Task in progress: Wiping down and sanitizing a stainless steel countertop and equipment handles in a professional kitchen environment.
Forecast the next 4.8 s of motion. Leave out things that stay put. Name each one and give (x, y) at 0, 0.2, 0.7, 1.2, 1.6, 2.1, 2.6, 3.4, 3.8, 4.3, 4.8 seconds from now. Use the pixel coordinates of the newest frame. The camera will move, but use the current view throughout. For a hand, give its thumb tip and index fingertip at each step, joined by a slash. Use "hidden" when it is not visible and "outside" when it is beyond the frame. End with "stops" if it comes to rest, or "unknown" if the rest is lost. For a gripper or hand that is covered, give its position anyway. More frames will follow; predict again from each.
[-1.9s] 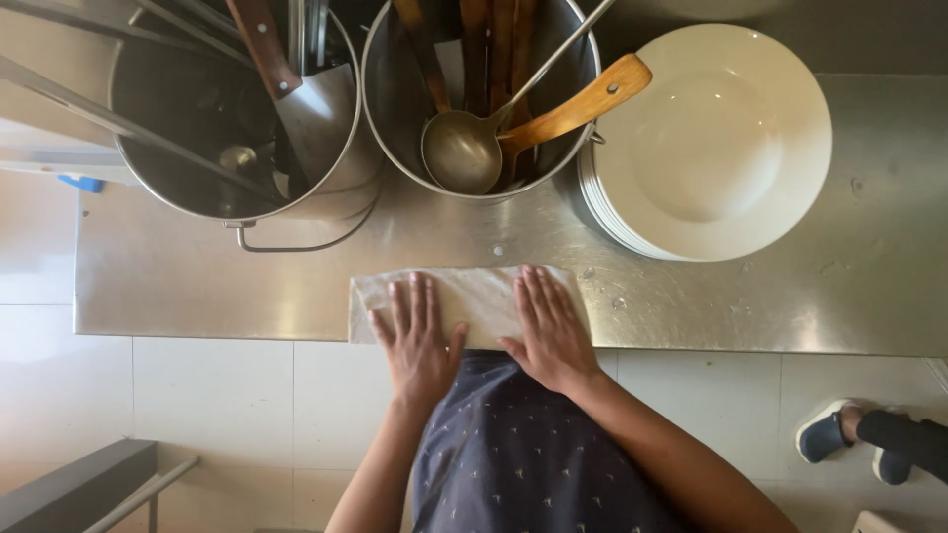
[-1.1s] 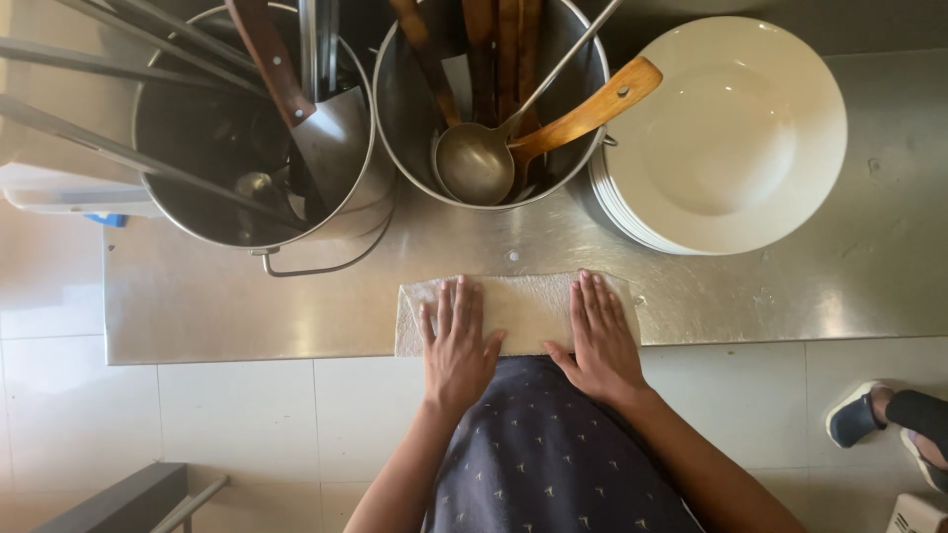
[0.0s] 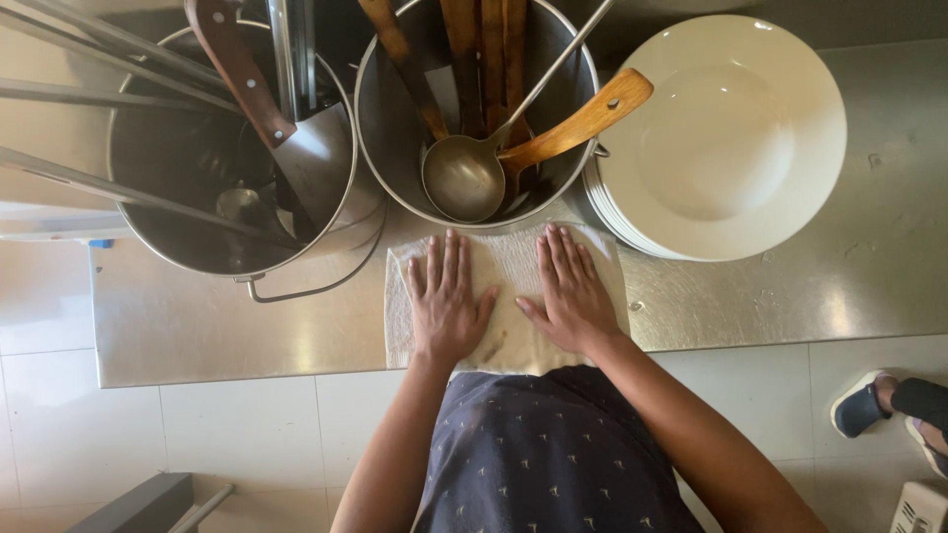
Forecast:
white cleaning cloth: (505, 301) (501, 291) (503, 298) (513, 321) (515, 323) (503, 300) (499, 295) (520, 326) (516, 318) (506, 302) (511, 321)
left hand: (495, 286)/(458, 237) (492, 276)/(454, 228) (489, 288)/(456, 242) (499, 334)/(468, 285) (499, 337)/(469, 289) (492, 292)/(454, 242) (489, 284)/(451, 238) (504, 341)/(475, 296) (506, 321)/(469, 271) (500, 293)/(460, 243) (503, 322)/(467, 273)
right hand: (519, 296)/(546, 235) (515, 284)/(542, 221) (519, 294)/(546, 234) (531, 335)/(557, 274) (534, 347)/(558, 284) (515, 296)/(541, 234) (513, 289)/(539, 226) (538, 354)/(564, 294) (529, 327)/(556, 270) (517, 295)/(546, 239) (529, 329)/(560, 277)

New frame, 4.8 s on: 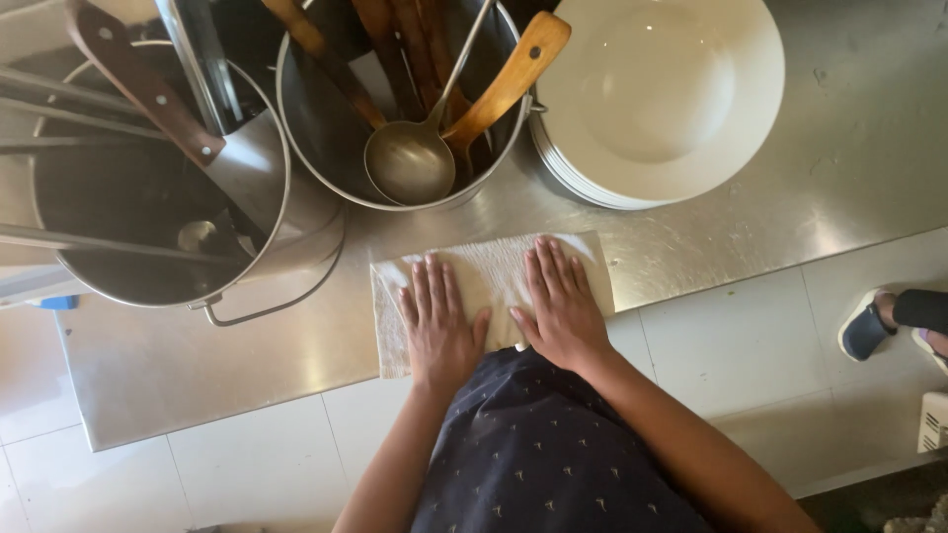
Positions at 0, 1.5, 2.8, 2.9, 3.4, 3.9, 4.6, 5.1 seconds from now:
white cleaning cloth: (493, 302) (586, 281) (681, 262) (680, 254) (688, 254) (678, 238) (680, 251) (689, 262)
left hand: (486, 304)/(440, 263) (597, 291)/(554, 249) (686, 280)/(637, 233) (686, 282)/(638, 233) (678, 276)/(639, 230) (677, 252)/(628, 208) (679, 267)/(638, 223) (677, 294)/(648, 250)
right hand: (513, 307)/(533, 248) (612, 301)/(597, 249) (705, 275)/(720, 216) (705, 266)/(728, 209) (715, 261)/(734, 199) (689, 233)/(709, 166) (695, 246)/(713, 182) (723, 285)/(736, 223)

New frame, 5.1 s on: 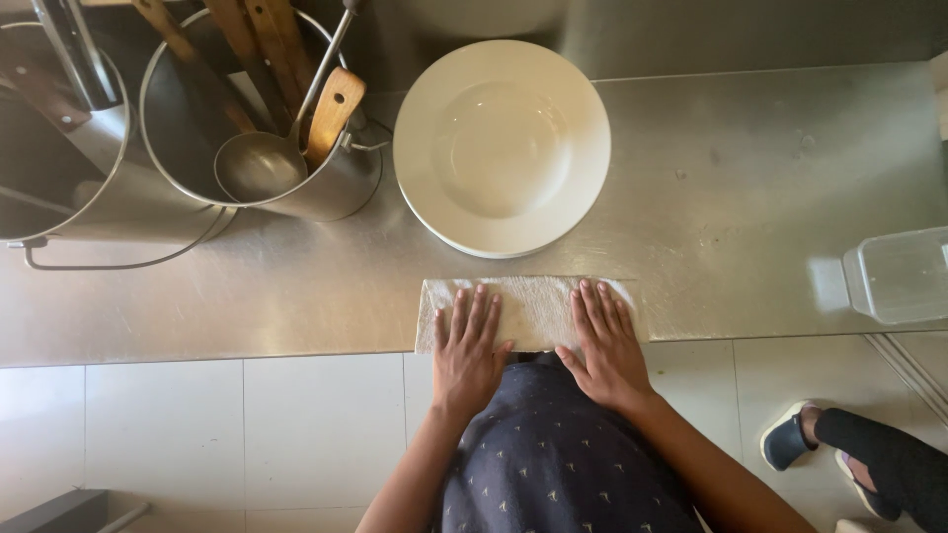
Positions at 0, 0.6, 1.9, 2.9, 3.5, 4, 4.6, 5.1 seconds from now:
white cleaning cloth: (530, 314) (526, 301) (538, 315) (536, 302) (537, 303) (566, 309) (637, 311) (649, 308)
left hand: (513, 341)/(494, 293) (517, 298)/(488, 253) (520, 334)/(499, 288) (521, 311)/(494, 261) (523, 313)/(495, 263) (559, 317)/(525, 271) (625, 332)/(597, 284) (634, 334)/(611, 279)
right hand: (558, 343)/(580, 288) (544, 297)/(571, 247) (557, 344)/(582, 288) (555, 311)/(579, 256) (555, 312)/(578, 259) (591, 331)/(603, 276) (664, 345)/(681, 287) (675, 333)/(712, 281)

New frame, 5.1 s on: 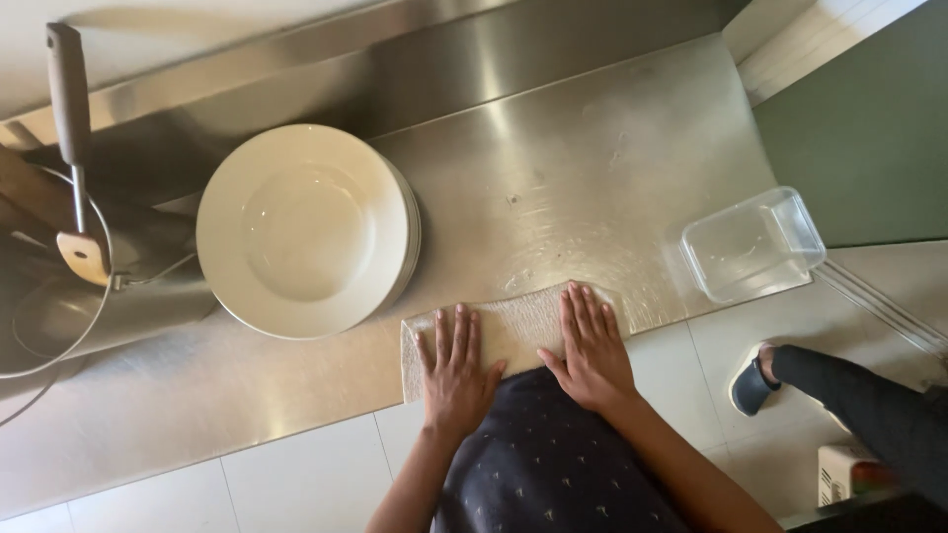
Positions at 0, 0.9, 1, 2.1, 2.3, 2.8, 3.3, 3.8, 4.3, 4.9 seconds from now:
white cleaning cloth: (512, 336) (521, 309) (522, 306) (524, 291) (530, 307) (537, 303) (522, 261) (506, 213) (495, 178) (489, 173)
left hand: (505, 364)/(472, 316) (516, 303)/(455, 269) (515, 295)/(453, 261) (514, 281)/(464, 243) (523, 309)/(473, 271) (538, 299)/(480, 263) (518, 243)/(465, 208) (497, 193)/(447, 161) (483, 165)/(435, 132) (477, 154)/(432, 124)
right hand: (542, 354)/(564, 296) (543, 291)/(576, 227) (541, 283)/(574, 218) (551, 272)/(574, 213) (560, 295)/(584, 236) (546, 315)/(564, 254) (528, 253)/(545, 199) (509, 206)/(528, 152) (493, 171)/(511, 119) (489, 160)/(507, 109)

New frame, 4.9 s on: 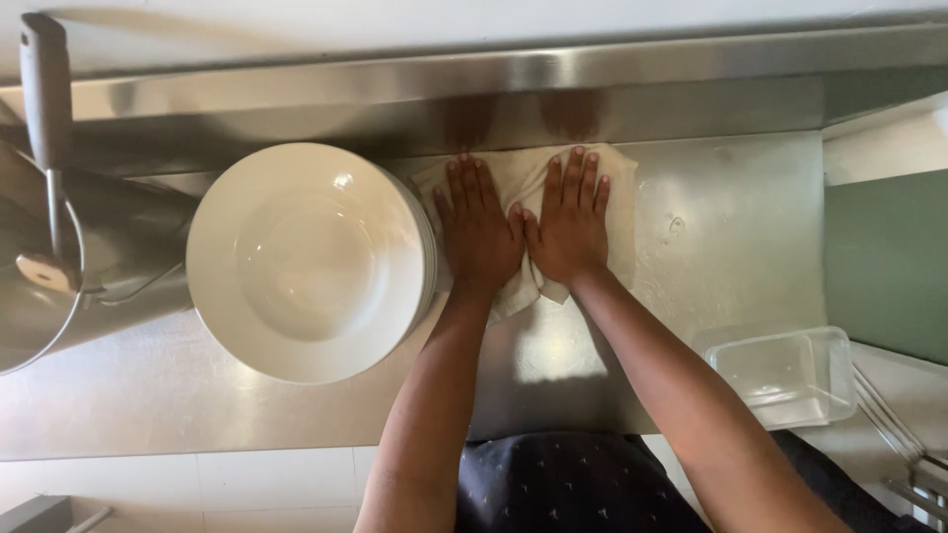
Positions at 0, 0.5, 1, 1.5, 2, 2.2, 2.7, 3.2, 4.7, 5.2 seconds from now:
white cleaning cloth: (524, 227) (529, 246) (533, 289) (537, 351) (542, 386) (538, 383) (538, 377) (530, 346) (517, 236) (519, 237)
left hand: (516, 206)/(476, 162) (521, 232)/(485, 186) (528, 277)/(490, 232) (536, 346)/(496, 295) (537, 404)/(503, 354) (538, 404)/(503, 352) (534, 381)/(502, 330) (529, 338)/(496, 290) (514, 216)/(474, 174) (515, 225)/(476, 181)
right hand: (527, 210)/(561, 160) (532, 244)/(569, 192) (538, 288)/(575, 236) (542, 354)/(578, 301) (542, 410)/(580, 355) (542, 407)/(580, 352) (539, 382)/(570, 328) (532, 336)/(559, 285) (522, 219)/(546, 170) (527, 228)/(550, 179)

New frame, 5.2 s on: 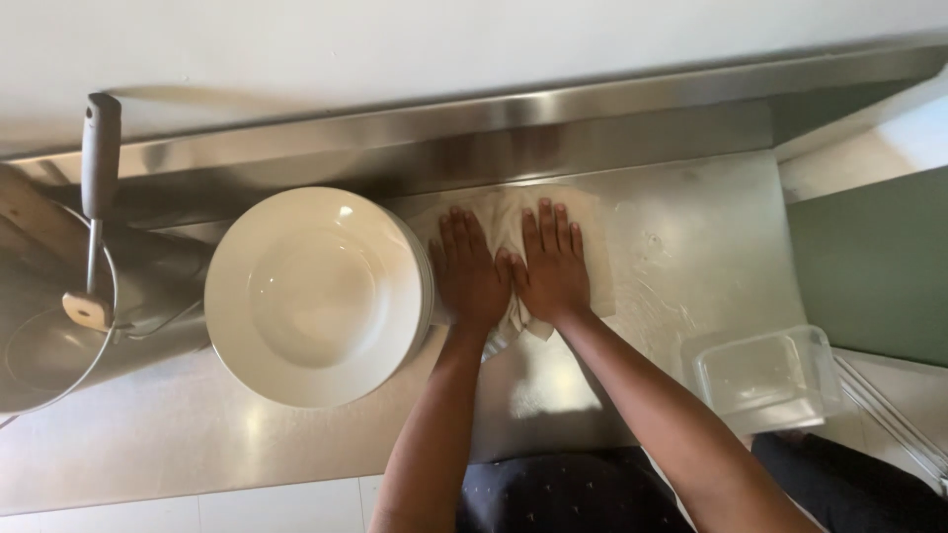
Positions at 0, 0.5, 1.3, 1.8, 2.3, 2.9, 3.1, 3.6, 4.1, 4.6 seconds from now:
white cleaning cloth: (508, 262) (523, 323) (526, 395) (533, 395) (521, 386) stops
clear plastic container: (766, 379) (766, 379) (766, 379) (766, 379) (766, 379) (731, 372) (694, 378) (535, 441) (378, 476) (369, 420)
left hand: (503, 250)/(464, 212) (513, 307)/(468, 265) (524, 386)/(477, 341) (525, 385)/(480, 341) (622, 396)/(607, 378) (693, 409)/(677, 405) (647, 417)/(639, 413) (483, 493)/(468, 479) (313, 515)/(305, 501) (377, 466)/(375, 460)
right hand: (515, 252)/(532, 207) (527, 321)/(548, 272) (537, 397)/(559, 345) (575, 407)/(578, 374) (804, 406)/(801, 375) (782, 356)/(778, 344) (750, 365)/(745, 343) (587, 411)/(585, 388) (439, 453)/(448, 444) (431, 427)/(436, 430)

